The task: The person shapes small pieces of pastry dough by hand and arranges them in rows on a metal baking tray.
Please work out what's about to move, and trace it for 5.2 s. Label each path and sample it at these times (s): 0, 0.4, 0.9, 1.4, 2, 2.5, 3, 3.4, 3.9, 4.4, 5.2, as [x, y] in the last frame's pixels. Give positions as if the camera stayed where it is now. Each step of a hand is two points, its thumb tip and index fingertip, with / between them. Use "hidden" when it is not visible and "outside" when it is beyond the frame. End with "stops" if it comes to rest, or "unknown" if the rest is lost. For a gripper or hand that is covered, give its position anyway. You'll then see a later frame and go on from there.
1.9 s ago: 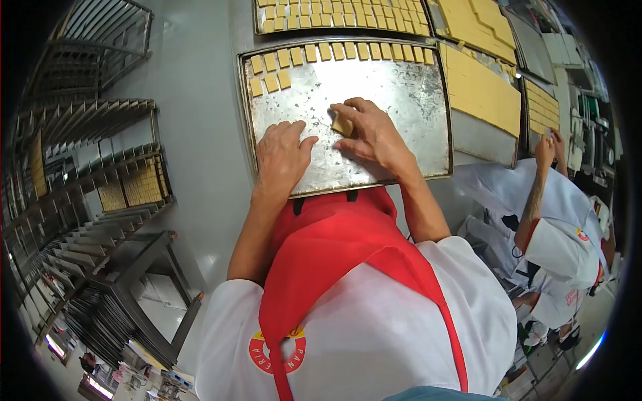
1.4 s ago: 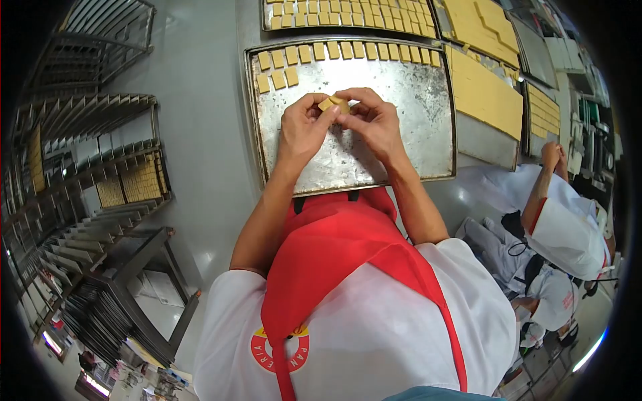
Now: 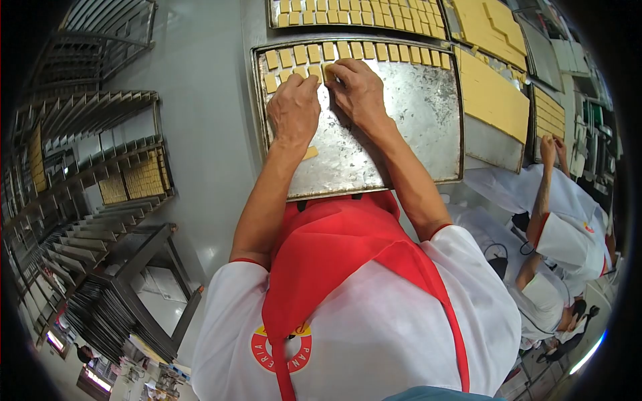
yellow dough piece: hidden hidden [348, 85] [343, 71] stops
yellow dough piece: hidden hidden [353, 86] [356, 72] stops
yellow dough piece: hidden hidden hidden hidden hidden hidden [376, 104] [372, 78] [372, 70] stops
yellow dough piece: hidden hidden hidden hidden hidden [320, 130] [383, 107] [394, 80] [386, 72] hidden hidden
left hand: [317, 85]/[315, 84] [322, 89]/[322, 74] [354, 90]/[341, 70] [345, 84]/[343, 78] [341, 84]/[335, 75] [285, 103]/[284, 98] [377, 108]/[375, 107] [373, 87]/[373, 83] [371, 82]/[373, 77] [370, 85]/[371, 77] [368, 86]/[370, 78]
right hand: [330, 81]/[329, 70] [338, 80]/[338, 69] [359, 84]/[357, 85] [361, 78]/[364, 73] [362, 87]/[366, 77] [322, 140]/[316, 127] [380, 115]/[380, 98] [393, 89]/[395, 75] [389, 80]/[388, 70] [375, 66]/[389, 68] [375, 61]/[384, 64]

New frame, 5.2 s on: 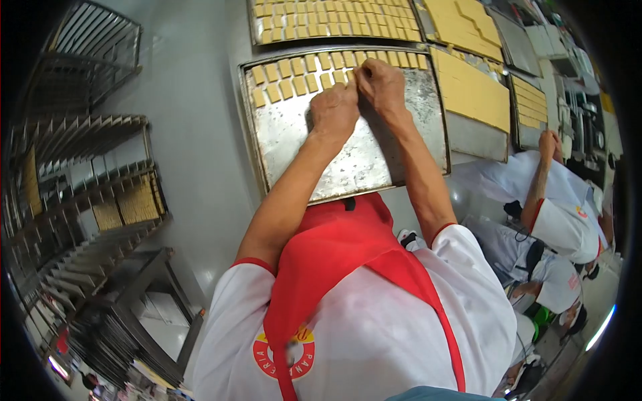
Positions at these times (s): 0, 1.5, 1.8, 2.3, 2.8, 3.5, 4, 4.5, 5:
square stack of yellow dough pieces: hidden hidden hidden hidden hidden hidden hidden [503, 97] [520, 108]
left hand: [350, 93]/[351, 85] [471, 159]/[478, 156] stops
right hand: [355, 68]/[364, 70] [509, 141]/[515, 135] [509, 124]/[502, 124] [509, 120]/[507, 124] [508, 111]/[503, 111] [501, 95]/[500, 99] [496, 96]/[500, 101] [503, 96]/[506, 96] [524, 107]/[520, 105]

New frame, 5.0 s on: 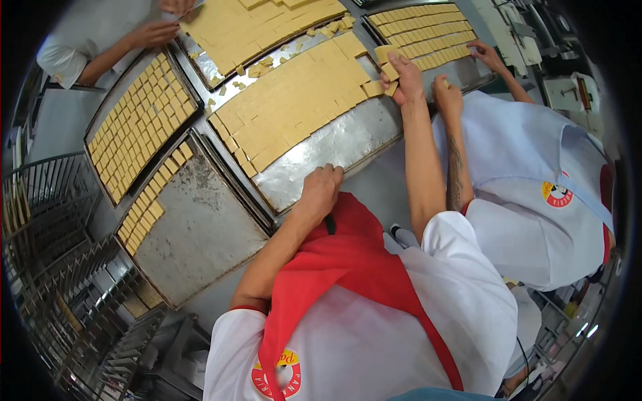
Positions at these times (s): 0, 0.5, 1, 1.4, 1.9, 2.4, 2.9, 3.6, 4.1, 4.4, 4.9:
square stack of yellow dough pieces: [387, 58] [214, 224] [221, 236] stops
left hand: [332, 182]/[336, 177] [273, 267]/[273, 251] [193, 236]/[190, 227] [214, 240]/[211, 234] [160, 231]/[159, 225] [156, 221]/[153, 220] [167, 221]/[166, 216] [164, 224]/[158, 220] [174, 226]/[170, 223] [166, 221]/[164, 221] [171, 222]/[170, 223]
right hand: [389, 53]/[384, 55] [217, 240]/[214, 219] [215, 221]/[205, 208] [233, 224]/[225, 216] [179, 218]/[174, 206] [185, 212]/[174, 204] [169, 219]/[159, 207] [175, 216]/[169, 202] [185, 211]/[176, 204] unknown

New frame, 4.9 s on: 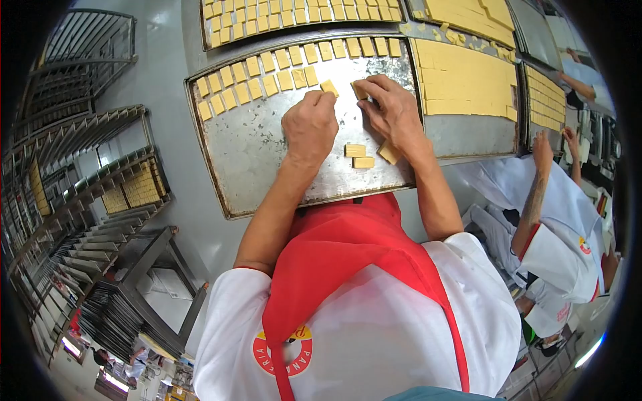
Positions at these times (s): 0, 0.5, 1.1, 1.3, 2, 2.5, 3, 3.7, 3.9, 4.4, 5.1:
yellow dough piece: [329, 89] [329, 91] [327, 75] stops
yellow dough piece: [359, 90] [359, 91] [343, 74] [343, 73] [341, 69] hidden hidden [341, 70] stops
yellow dough piece: hidden hidden hidden hidden hidden hidden hidden [368, 92] [453, 59] hidden hidden
left hand: [333, 101]/[330, 102] [335, 126]/[331, 116] [325, 87]/[324, 83] [325, 85]/[325, 78] [295, 76]/[295, 70] [296, 77]/[294, 76] [286, 114]/[282, 105] [299, 95]/[295, 86] [291, 92]/[292, 90] [311, 88]/[310, 82] [322, 105]/[316, 89]
right hand: [362, 102]/[359, 85] [365, 98]/[360, 86] [346, 82]/[344, 69] [344, 81]/[341, 67] [340, 88]/[338, 77] [321, 93]/[316, 84] [302, 79]/[302, 77] [374, 90]/[372, 87] [459, 60]/[457, 54] [454, 41]/[456, 32] [392, 163]/[383, 141]

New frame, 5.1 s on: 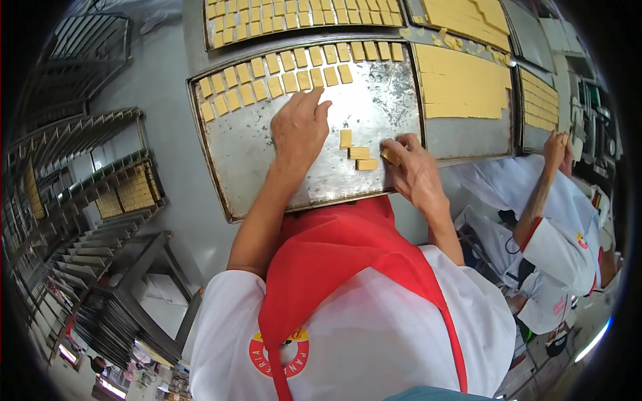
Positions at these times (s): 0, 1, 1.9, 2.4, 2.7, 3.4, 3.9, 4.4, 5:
square stack of yellow dough pieces: [390, 157] [376, 100] [376, 73] hidden hidden hidden hidden hidden hidden
yellow dough piece: hidden [344, 103] [360, 72] stops
yellow dough piece: hidden hidden hidden [369, 92] [386, 97] [387, 75] stops
yellow dough piece: hidden hidden hidden hidden [392, 96] [399, 75] [397, 69] stops
left hand: [327, 108]/[321, 91] [374, 101]/[370, 99] [361, 85]/[363, 78] [375, 96]/[380, 71] [406, 106]/[401, 75] [391, 86]/[389, 79] [389, 83]/[386, 77] [326, 100]/[321, 93] [297, 123]/[295, 118]
right hand: [395, 165]/[386, 144] [375, 110]/[374, 91] [381, 83]/[379, 72] [392, 87]/[395, 77] [400, 92]/[394, 92] [404, 86]/[404, 79] [401, 80]/[402, 72] [381, 118]/[381, 104] [344, 133]/[343, 128]

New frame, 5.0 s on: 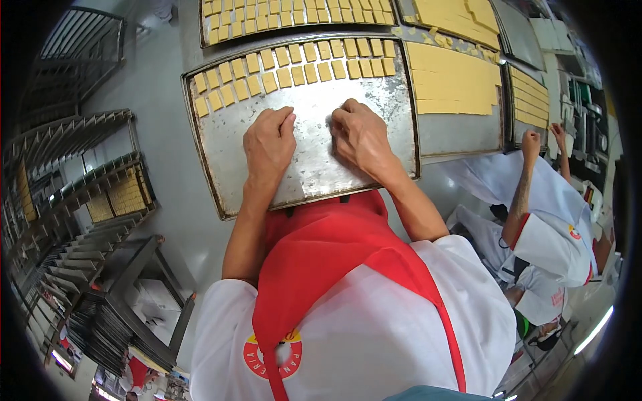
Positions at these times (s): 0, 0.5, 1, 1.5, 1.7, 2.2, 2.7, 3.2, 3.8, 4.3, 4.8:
yellow dough piece: [353, 147] [353, 147] [347, 149] [367, 109] [371, 113] [402, 99] [405, 72] [406, 67] [391, 69] stops
yellow dough piece: hidden hidden hidden hidden hidden [366, 108] [363, 106] [339, 113] [198, 132] stops
yellow dough piece: [360, 158] [360, 158] [360, 158] [360, 158] [360, 158] [360, 158] [360, 158] [360, 158] [298, 144] [245, 142] [249, 122]
yellow dough piece: hidden hidden hidden hidden hidden hidden hidden hidden hidden [235, 144] [211, 132]
left hand: [291, 117]/[289, 112] [296, 120]/[292, 113] [306, 114]/[302, 108] [356, 118]/[354, 113] [369, 116]/[364, 115] [361, 113]/[360, 111] [355, 111]/[354, 108] [331, 120]/[329, 115] [201, 139]/[202, 138] [236, 147]/[237, 143] [215, 139]/[210, 131]
right hand: [337, 127]/[337, 122] [460, 57]/[459, 55] [350, 157]/[345, 137] [369, 117]/[365, 101] [370, 122]/[369, 102] [400, 106]/[408, 86] [403, 83]/[406, 70] [406, 84]/[411, 71] [298, 153]/[293, 141] [240, 154]/[237, 137] [246, 137]/[245, 114]

